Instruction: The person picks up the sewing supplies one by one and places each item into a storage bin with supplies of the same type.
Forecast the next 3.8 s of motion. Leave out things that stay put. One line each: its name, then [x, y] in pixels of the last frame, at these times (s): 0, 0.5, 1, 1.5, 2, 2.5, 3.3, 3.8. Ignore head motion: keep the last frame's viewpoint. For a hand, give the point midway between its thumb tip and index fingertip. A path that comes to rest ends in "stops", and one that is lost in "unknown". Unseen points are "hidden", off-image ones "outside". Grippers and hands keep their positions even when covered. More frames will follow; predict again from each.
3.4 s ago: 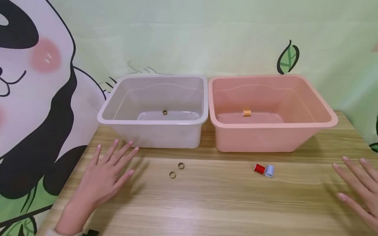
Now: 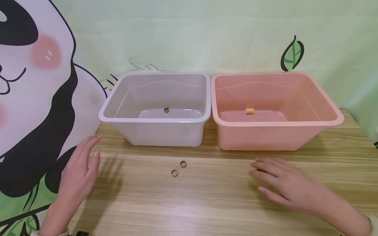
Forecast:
left hand: [105, 142] [103, 137] [102, 131] [104, 125] [105, 117] [110, 113] stops
right hand: [247, 176] [239, 175] [236, 174] [235, 175] [237, 173] [235, 173] [232, 171] [230, 170]

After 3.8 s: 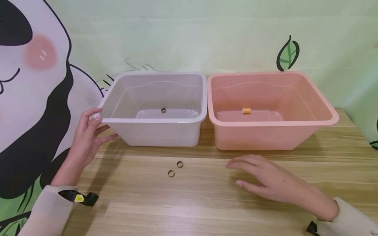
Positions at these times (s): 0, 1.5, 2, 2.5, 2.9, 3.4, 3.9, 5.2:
right hand: [226, 170] [216, 169] [212, 168] [209, 167] [205, 165] [198, 164] [192, 163] [185, 158]

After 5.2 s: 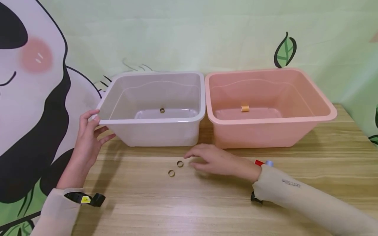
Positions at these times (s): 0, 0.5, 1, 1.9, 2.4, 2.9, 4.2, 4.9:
brass thimble ring: [180, 164] [180, 164] [180, 164] [180, 164] [180, 164] [179, 162] [178, 154] [179, 155]
right hand: [185, 158] [181, 160] [179, 159] [179, 161] [179, 161] [178, 159] [177, 151] [178, 152]

